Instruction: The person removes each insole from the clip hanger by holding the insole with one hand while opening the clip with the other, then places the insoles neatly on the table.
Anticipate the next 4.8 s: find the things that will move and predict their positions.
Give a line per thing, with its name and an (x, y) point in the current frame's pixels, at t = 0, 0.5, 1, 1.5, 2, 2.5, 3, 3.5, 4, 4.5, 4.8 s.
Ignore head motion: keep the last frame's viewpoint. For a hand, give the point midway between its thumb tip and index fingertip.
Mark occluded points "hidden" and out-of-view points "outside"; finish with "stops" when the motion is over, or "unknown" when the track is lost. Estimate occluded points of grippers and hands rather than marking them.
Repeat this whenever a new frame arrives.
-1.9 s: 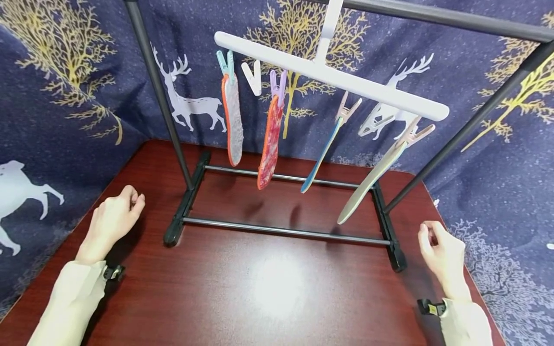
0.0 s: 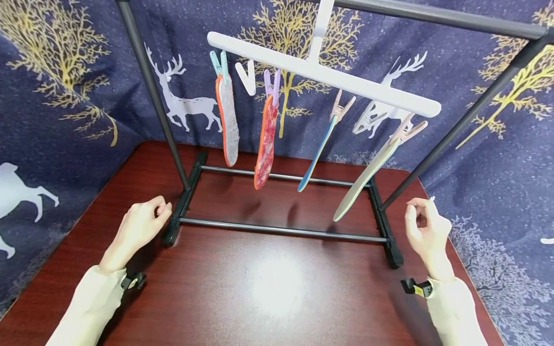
left hand: (161, 211) (171, 212) (171, 212) (176, 215) (184, 215) (187, 217) (188, 219) (192, 221) (197, 223) (202, 226) (206, 228)
right hand: (413, 206) (407, 202) (401, 198) (401, 188) (407, 174) (406, 161) (413, 147) (416, 135) (414, 130) (411, 134) (416, 137)

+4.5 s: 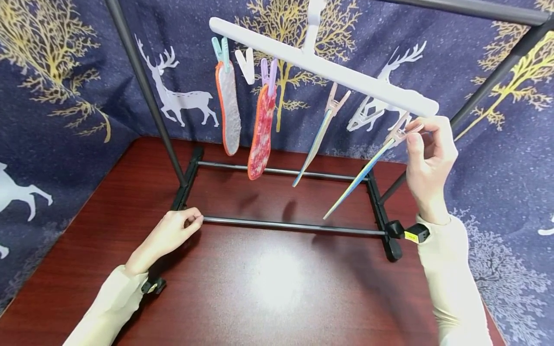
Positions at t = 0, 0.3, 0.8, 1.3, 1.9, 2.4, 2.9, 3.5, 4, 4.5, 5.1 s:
left hand: (199, 222) (203, 225) (208, 227) (222, 228) (241, 228) (255, 225) (266, 220) (276, 214) (289, 214) (301, 211) (319, 207)
right hand: (410, 128) (415, 130) (417, 121) (404, 129) (402, 130) (398, 132) (392, 132) (390, 135) (386, 139) stops

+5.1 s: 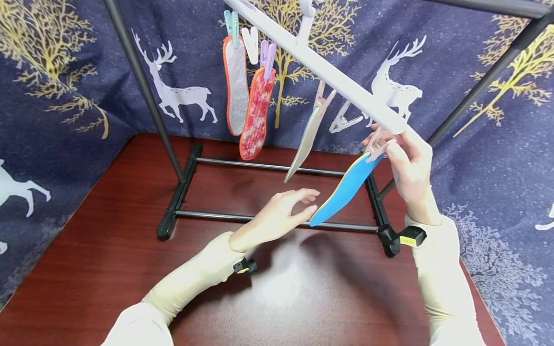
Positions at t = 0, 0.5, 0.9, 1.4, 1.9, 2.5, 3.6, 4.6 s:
blue and beige insole: (346, 189) (339, 191) (340, 191) (344, 190) (345, 191) (342, 193) (334, 203) (307, 213)
left hand: (317, 203) (332, 198) (338, 196) (340, 194) (339, 191) (338, 192) (328, 201) (305, 207)

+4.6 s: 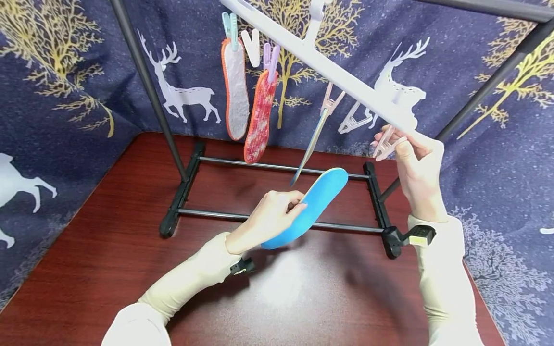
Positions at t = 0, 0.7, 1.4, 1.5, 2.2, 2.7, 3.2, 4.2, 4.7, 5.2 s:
blue and beige insole: (307, 210) (303, 223) (291, 233) (288, 237) (268, 247) (261, 254) (258, 263) stops
left hand: (306, 207) (301, 222) (290, 237) (289, 239) (273, 249) (270, 256) (271, 270) (274, 267) (280, 235) (283, 193)
right hand: (390, 131) (396, 129) (396, 128) (396, 128) (395, 128) (394, 128) (397, 129) (402, 130) stops

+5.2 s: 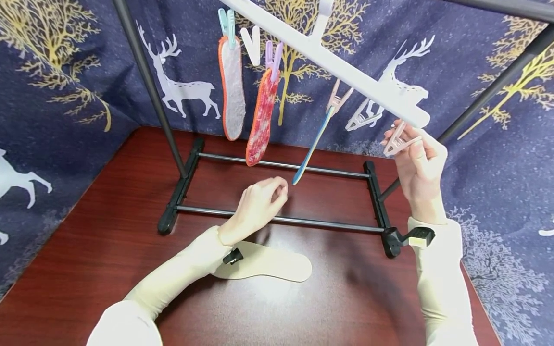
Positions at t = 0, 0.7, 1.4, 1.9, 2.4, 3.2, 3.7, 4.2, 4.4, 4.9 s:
blue and beige insole: (313, 146) (315, 143) (318, 141) (317, 142) (315, 144) (318, 145) (322, 146) stops
white clip hanger with pegs: (319, 55) (318, 54) (321, 56) (323, 56) (326, 58) (327, 61) (328, 61) (329, 60) stops
left hand: (285, 191) (306, 160) (311, 151) (309, 152) (308, 153) (310, 157) (312, 158) stops
right hand: (407, 132) (405, 134) (410, 131) (407, 134) (384, 132) (365, 112) (356, 99) (348, 92) stops

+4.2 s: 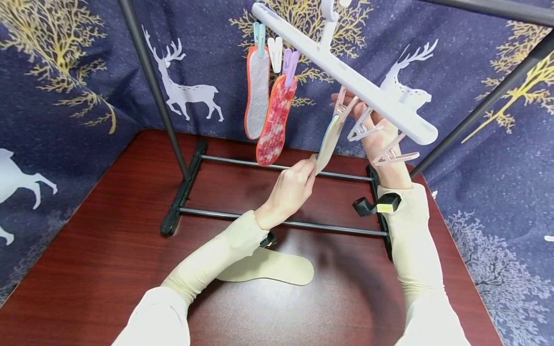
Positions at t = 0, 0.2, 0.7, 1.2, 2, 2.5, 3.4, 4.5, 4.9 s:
blue and beige insole: (326, 150) (328, 150) (327, 153) (327, 154) (325, 161) (323, 165) (310, 180) (291, 208) (289, 222)
white clip hanger with pegs: (332, 64) (332, 65) (335, 67) (343, 70) (350, 73) (348, 72) (345, 69) stops
left hand: (316, 163) (317, 164) (316, 164) (315, 166) (313, 171) (312, 174) (300, 184) (282, 211) (281, 224)

